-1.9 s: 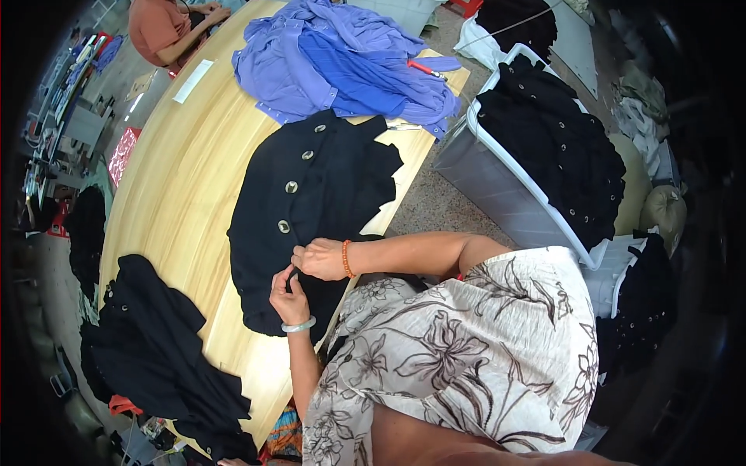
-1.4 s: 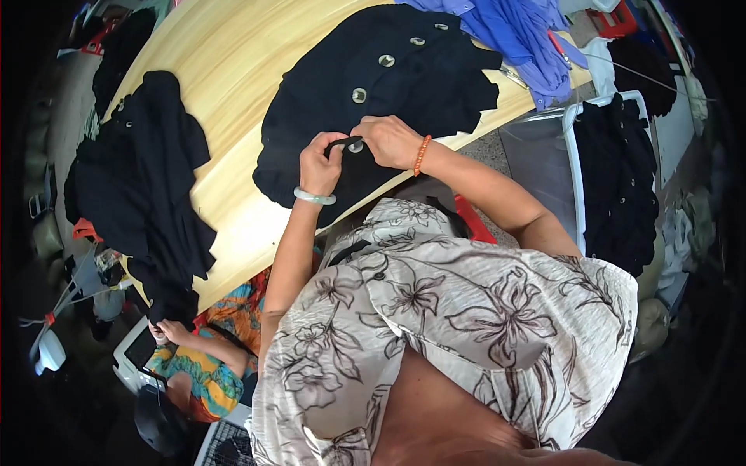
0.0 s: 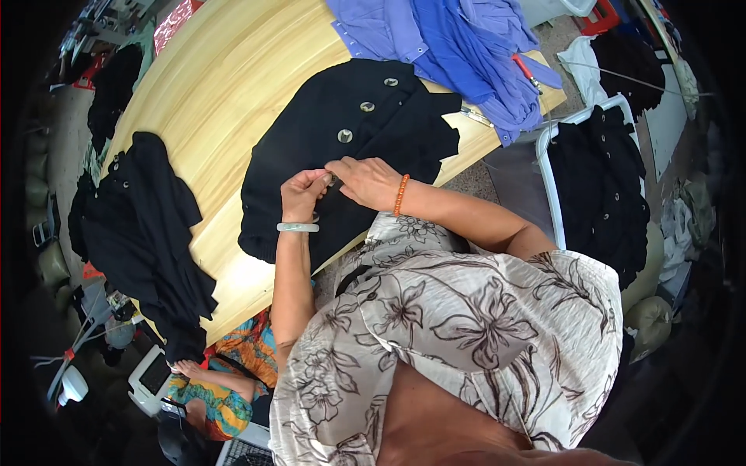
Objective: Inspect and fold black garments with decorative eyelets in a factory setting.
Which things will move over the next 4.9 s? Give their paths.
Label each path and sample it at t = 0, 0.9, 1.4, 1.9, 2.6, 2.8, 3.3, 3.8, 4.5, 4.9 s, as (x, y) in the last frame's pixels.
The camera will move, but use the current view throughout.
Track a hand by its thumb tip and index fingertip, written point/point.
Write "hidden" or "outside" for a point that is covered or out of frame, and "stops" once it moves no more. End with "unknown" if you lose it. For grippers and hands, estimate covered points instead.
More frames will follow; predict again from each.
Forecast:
black buttoned cardigan: (338, 151) (330, 160) (340, 137) (339, 135) (328, 135) stops
left hand: (328, 176)/(328, 171) (328, 188)/(329, 182) (345, 146)/(343, 133) (349, 148)/(352, 147) (353, 154)/(352, 145) (351, 155)/(353, 148) (355, 154)/(346, 150) (376, 119)/(373, 111) (387, 133)/(384, 123) (376, 131)/(379, 125)
right hand: (343, 184)/(340, 172) (351, 181)/(348, 179) (372, 158)/(369, 155) (367, 155)/(361, 139) (373, 148)/(360, 142) (377, 146)/(363, 145) (375, 150)/(380, 140) (402, 133)/(401, 124) (396, 131)/(390, 119) (405, 127)/(388, 120)

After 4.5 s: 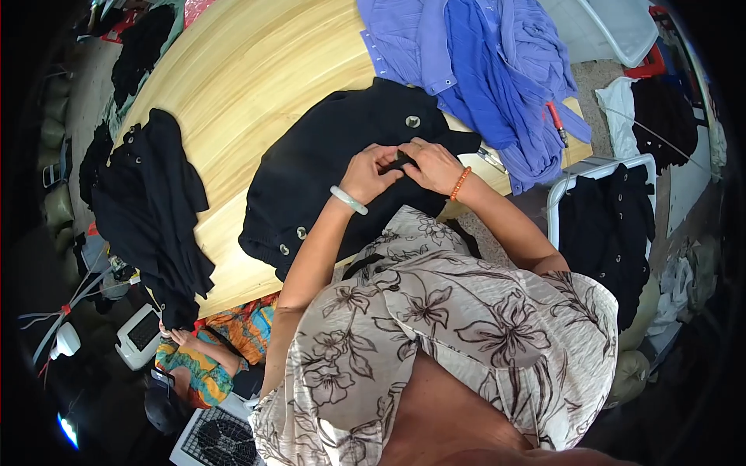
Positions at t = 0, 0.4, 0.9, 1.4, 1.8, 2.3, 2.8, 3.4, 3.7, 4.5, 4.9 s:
black buttoned cardigan: (344, 157) (339, 159) (352, 146) (352, 160) (390, 172) (390, 175) (362, 149) (330, 178) (323, 197) (281, 273) (379, 387)
left hand: (396, 165)/(395, 153) (386, 161)/(390, 155) (387, 160)/(387, 153) (416, 133)/(413, 122) (411, 135)/(409, 135) (407, 140)/(408, 136) (412, 145)/(418, 141) (380, 198)/(370, 169) (308, 254)/(288, 241) (327, 285)/(263, 256) (437, 380)/(461, 320)
right hand: (406, 165)/(402, 150) (416, 161)/(400, 151) (403, 163)/(405, 158) (436, 156)/(442, 149) (421, 153)/(424, 143) (412, 153)/(416, 141) (436, 153)/(428, 147) (454, 141)/(457, 139) (424, 159)/(420, 147) (272, 289)/(273, 263) (403, 399)/(512, 344)

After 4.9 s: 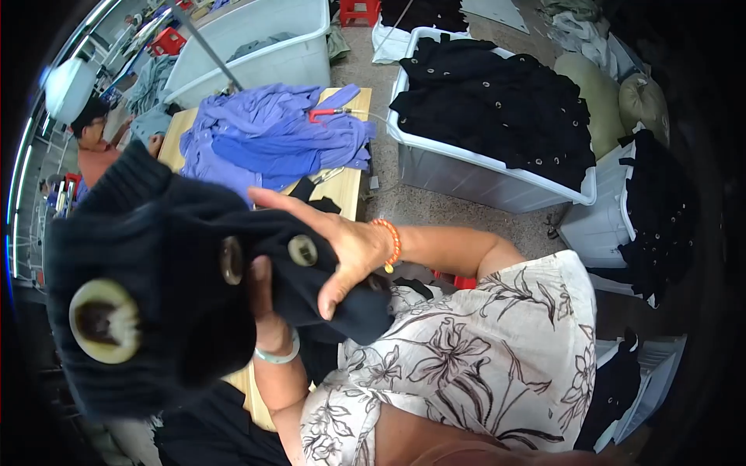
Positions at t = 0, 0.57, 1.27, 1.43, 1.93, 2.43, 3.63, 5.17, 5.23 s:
black buttoned cardigan: (204, 274) (459, 70) hidden hidden hidden hidden hidden hidden hidden
black buttoned cardigan: (312, 198) (312, 198) (312, 198) (312, 198) (292, 309) (267, 310) (284, 298) (298, 296) (297, 297)
left hand: (258, 255)/(241, 222) (423, 146)/(403, 114) (320, 375)/(375, 252) (287, 424)/(300, 355) (300, 359)/(272, 360) (274, 371)/(263, 379) (294, 364)/(285, 363) (321, 370)/(307, 368) (320, 371)/(310, 369)
right hand: (333, 322)/(261, 191) (471, 23)/(474, 13) (350, 171)/(339, 160) (325, 231)/(303, 219) (277, 261)/(267, 263) (213, 219)/(204, 220) (294, 348)/(278, 351) (329, 228)/(320, 221) (326, 223)/(323, 217)

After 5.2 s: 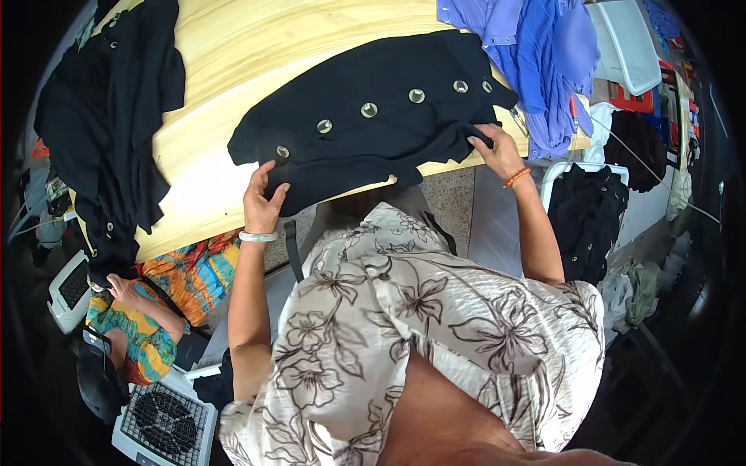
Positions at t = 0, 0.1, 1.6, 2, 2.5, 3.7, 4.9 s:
left hand: (285, 185)/(276, 167) (284, 186)/(278, 172) (288, 155)/(288, 153) (283, 164)/(284, 160) (281, 174)/(287, 163) (335, 141)/(332, 137) (329, 146)/(332, 141)
right hand: (473, 140)/(475, 125) (480, 138)/(482, 128) (301, 179)/(301, 169) (297, 177)/(298, 165) (307, 173)/(297, 162) (340, 165)/(339, 157) (359, 149)/(347, 140)

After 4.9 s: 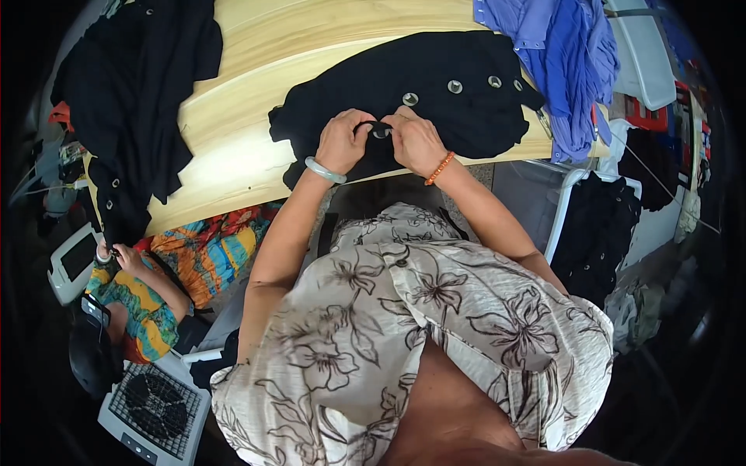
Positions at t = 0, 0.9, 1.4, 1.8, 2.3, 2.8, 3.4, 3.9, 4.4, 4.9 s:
black buttoned cardigan: (402, 99) (417, 90) (434, 89) (429, 90) (426, 89) (427, 92) (427, 98) (428, 99) (446, 95) (448, 90)
left hand: (367, 125)/(370, 120) (411, 109)/(410, 97) (405, 110)/(405, 105) (403, 110)/(402, 105) (395, 119)/(400, 109) (394, 116)/(400, 113) (398, 117)/(402, 114) (403, 123)/(398, 111) (444, 108)/(443, 104) (441, 120)/(444, 109)
right hand: (396, 131)/(384, 122) (426, 133)/(423, 127) (410, 130)/(414, 122) (412, 126)/(417, 107) (412, 128)/(412, 111) (422, 130)/(410, 117) (420, 130)/(413, 123) (469, 142)/(469, 137) (451, 129)/(453, 123) (446, 125)/(451, 117)

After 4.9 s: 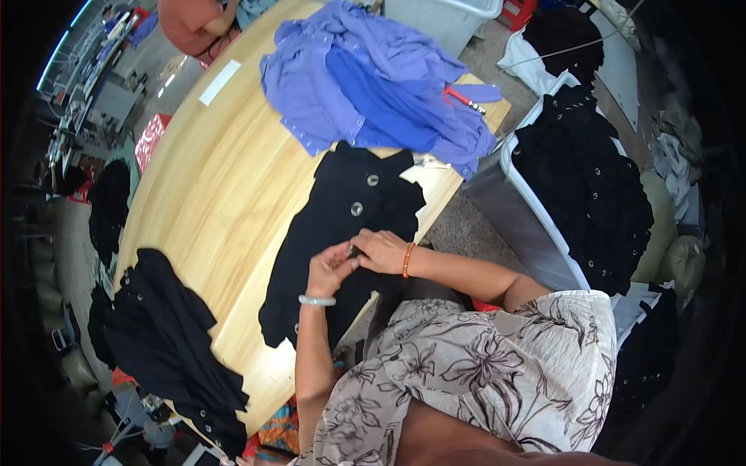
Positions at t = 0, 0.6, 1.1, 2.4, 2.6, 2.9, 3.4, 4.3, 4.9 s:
black buttoned cardigan: (338, 233) (341, 241) (332, 241) (325, 245) (325, 246) (332, 253) (336, 241) (331, 244) (331, 247)
left hand: (352, 258)/(350, 246) (346, 260)/(346, 255) (351, 221)/(346, 213) (372, 230)/(372, 223) (372, 233)/(372, 226) (379, 236)/(372, 235) (386, 203)/(383, 199) (388, 205)/(388, 203) (383, 205)/(382, 203)
right hand: (358, 258)/(357, 248) (364, 256)/(357, 252) (383, 223)/(379, 218) (390, 219)/(378, 218) (391, 222)/(381, 222) (400, 233)/(399, 225) (408, 210)/(406, 209) (405, 213)/(399, 202) (399, 214)/(394, 204)

